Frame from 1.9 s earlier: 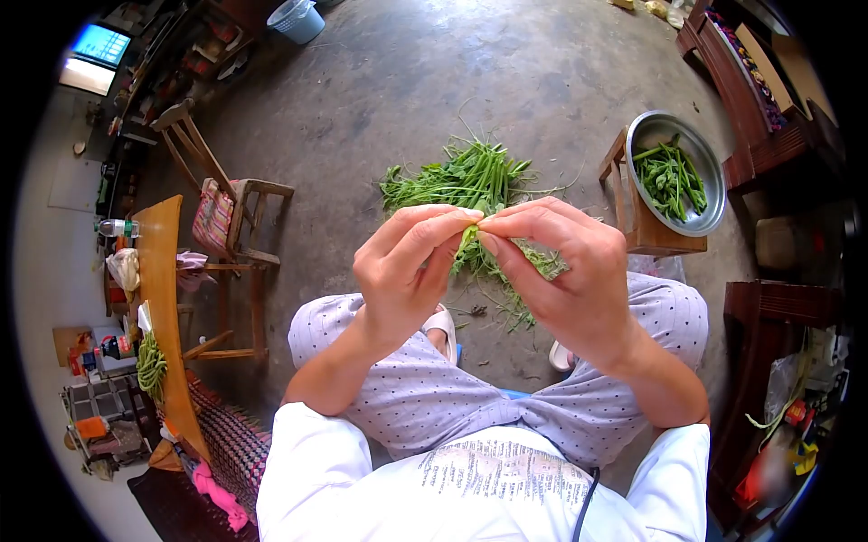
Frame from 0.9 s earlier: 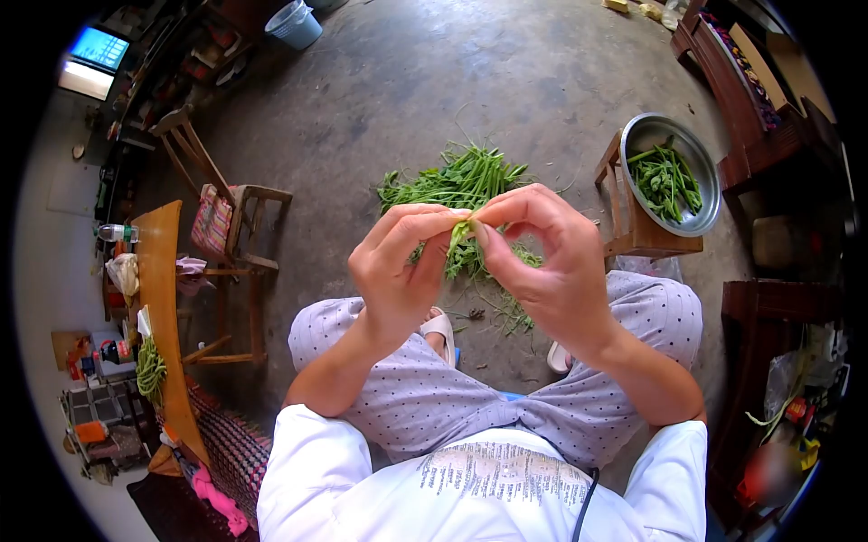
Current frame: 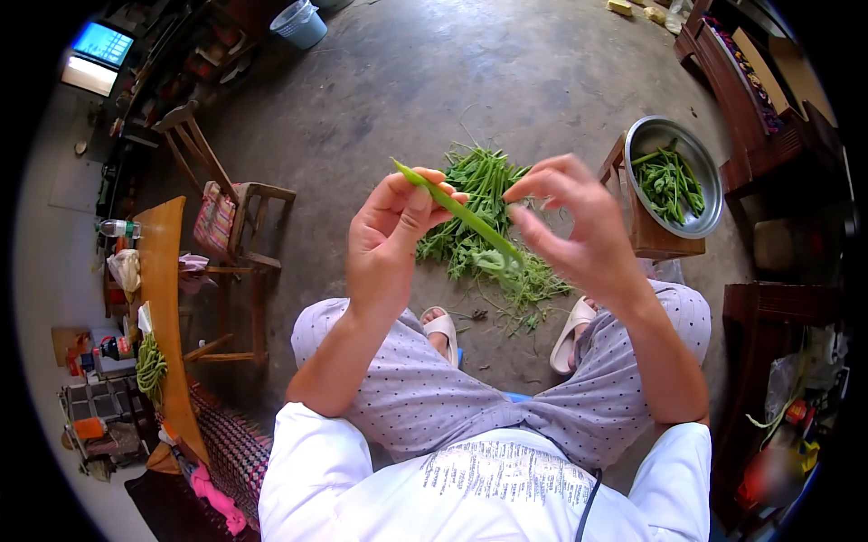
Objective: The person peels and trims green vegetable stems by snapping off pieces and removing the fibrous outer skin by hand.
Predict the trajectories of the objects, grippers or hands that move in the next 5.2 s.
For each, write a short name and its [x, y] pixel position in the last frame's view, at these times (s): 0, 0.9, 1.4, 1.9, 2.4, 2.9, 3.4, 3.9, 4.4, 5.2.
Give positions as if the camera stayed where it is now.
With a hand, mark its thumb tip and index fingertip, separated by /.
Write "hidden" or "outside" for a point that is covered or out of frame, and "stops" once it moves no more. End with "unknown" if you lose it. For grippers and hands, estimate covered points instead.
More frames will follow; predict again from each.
leafy green vegetable stem: [461, 213] [506, 227] [490, 230] [447, 215] [455, 243] [497, 245] [488, 244] [440, 241] [457, 231] [449, 218]
left hand: [418, 195]/[435, 175] [497, 244]/[503, 219] [487, 232]/[485, 206] [398, 184]/[414, 157] [420, 210]/[440, 176] [493, 241]/[497, 226] [461, 214]/[463, 190] [349, 182]/[360, 164] [378, 182]/[388, 165] [445, 214]/[452, 185]
right hand: [521, 211]/[523, 195] [520, 202]/[531, 214] [501, 199]/[503, 216] [533, 217]/[550, 217] [556, 234]/[562, 230] [513, 208]/[514, 211] [503, 219]/[516, 229] [595, 257]/[595, 253] [484, 263]/[484, 239] [485, 247]/[478, 236]

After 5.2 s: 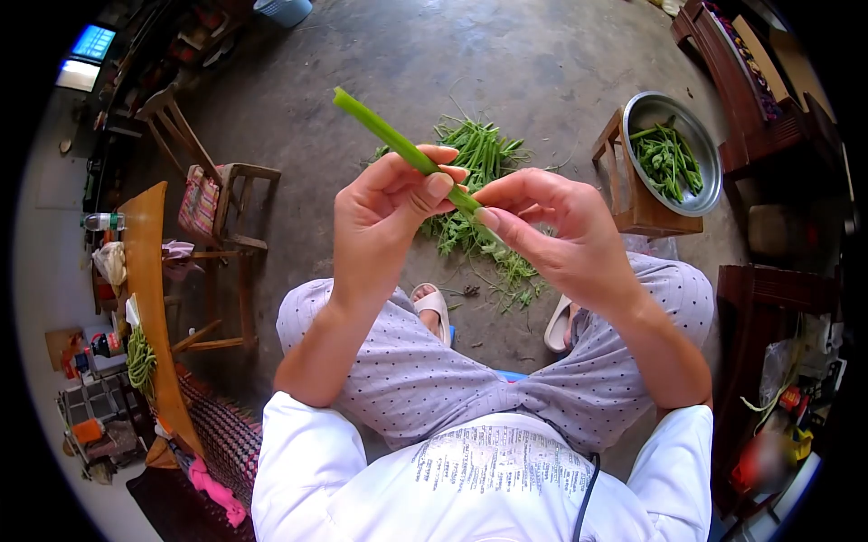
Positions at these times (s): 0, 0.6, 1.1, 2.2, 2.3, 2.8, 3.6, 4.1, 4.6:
leafy green vegetable stem: [445, 184] [451, 190] [441, 188] [435, 191] [447, 195] [482, 194] [495, 175] [487, 226] [538, 234]
thick peeled green stem piece: hidden hidden hidden hidden hidden hidden [473, 161] [389, 159] [605, 76]
left hand: [440, 179]/[447, 149] [459, 192]/[458, 165] [433, 178]/[434, 145] [399, 159]/[412, 145] [416, 164]/[426, 150] [451, 203]/[439, 177] [470, 178]/[469, 152] [342, 123]/[378, 91] [564, 14]/[583, 21]
right hand: [485, 216]/[477, 204] [490, 220]/[488, 209] [498, 192]/[494, 193] [513, 234]/[510, 186] [485, 248]/[488, 192] [504, 211]/[506, 190] [498, 194]/[501, 179] [501, 238]/[507, 227] [547, 243]/[555, 237]

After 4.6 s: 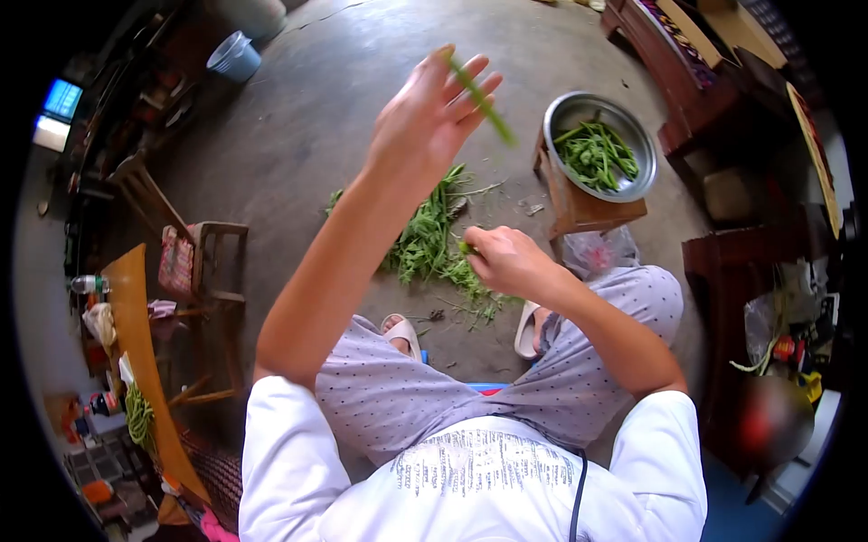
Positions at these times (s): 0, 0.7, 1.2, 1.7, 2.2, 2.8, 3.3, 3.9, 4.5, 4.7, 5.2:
leafy green vegetable stem: [467, 248] [450, 203] [435, 215] [407, 209] [415, 232] [388, 224] [366, 234] [410, 217] [408, 247] [417, 263] [422, 230]
left hand: [430, 57]/[456, 54] [439, 203]/[432, 182] [400, 200]/[407, 196] [400, 209]/[403, 205] [375, 198]/[387, 194] [303, 188]/[323, 172] [292, 200]/[310, 188] [386, 216]/[388, 217] [398, 224]/[397, 229] [388, 224]/[397, 225] [407, 228]/[406, 219]
right hand: [476, 254]/[483, 247] [448, 197]/[451, 188] [427, 196]/[426, 191] [422, 211]/[417, 199] [435, 199]/[435, 200] [539, 221]/[528, 220] [482, 225]/[471, 216] [406, 228]/[402, 198] [418, 231]/[419, 220] [453, 195]/[442, 172] [429, 216]/[423, 207]

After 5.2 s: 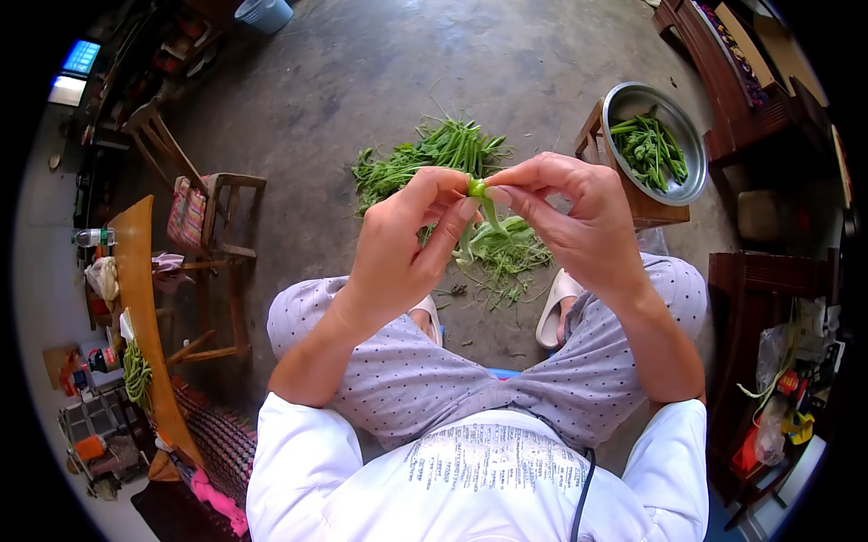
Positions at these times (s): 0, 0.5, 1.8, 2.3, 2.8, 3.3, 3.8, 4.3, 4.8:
leafy green vegetable stem: [488, 210] [490, 202] [479, 191] [532, 207] [470, 202] [479, 193] [443, 186] [452, 218] [481, 203]
slender green shoot piece: hidden hidden hidden [412, 205] [424, 202] [445, 227] [353, 183] [401, 199] [440, 217]
left hand: [470, 205]/[468, 193] [475, 199]/[472, 187] [449, 191]/[454, 190] [409, 168]/[442, 157] [471, 201]/[468, 180] [431, 216]/[470, 177] [383, 152]/[395, 133] [445, 188]/[447, 164] [454, 202]/[465, 185]
right hand: [500, 195]/[493, 183] [500, 193]/[496, 184] [497, 199]/[488, 183] [522, 174]/[507, 191] [507, 199]/[499, 181] [503, 195]/[498, 179] [546, 196]/[545, 193] [507, 202]/[502, 186] [501, 195]/[494, 197]

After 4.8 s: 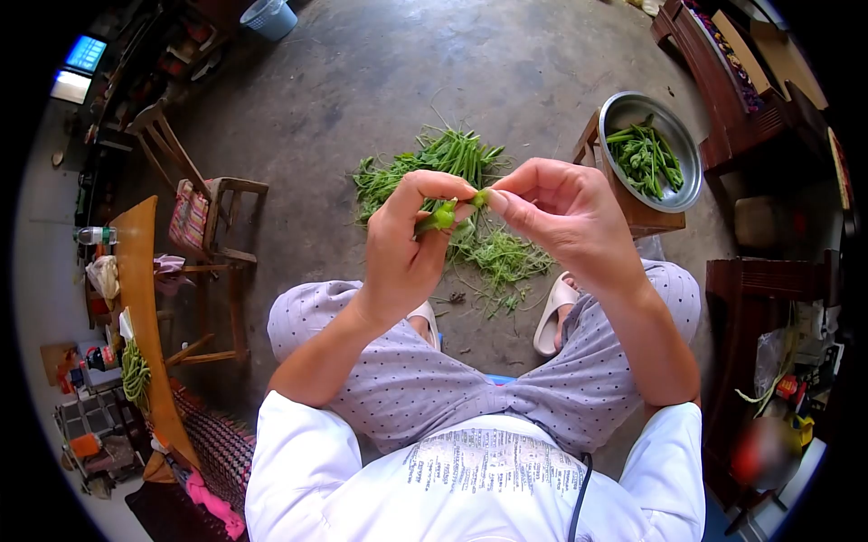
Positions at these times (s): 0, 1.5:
leafy green vegetable stem: [476, 206] [455, 204]
slender green shoot piece: [437, 220] [367, 185]
left hand: [451, 206]/[461, 189] [399, 164]/[416, 146]
right hand: [494, 198]/[489, 200] [583, 205]/[582, 202]

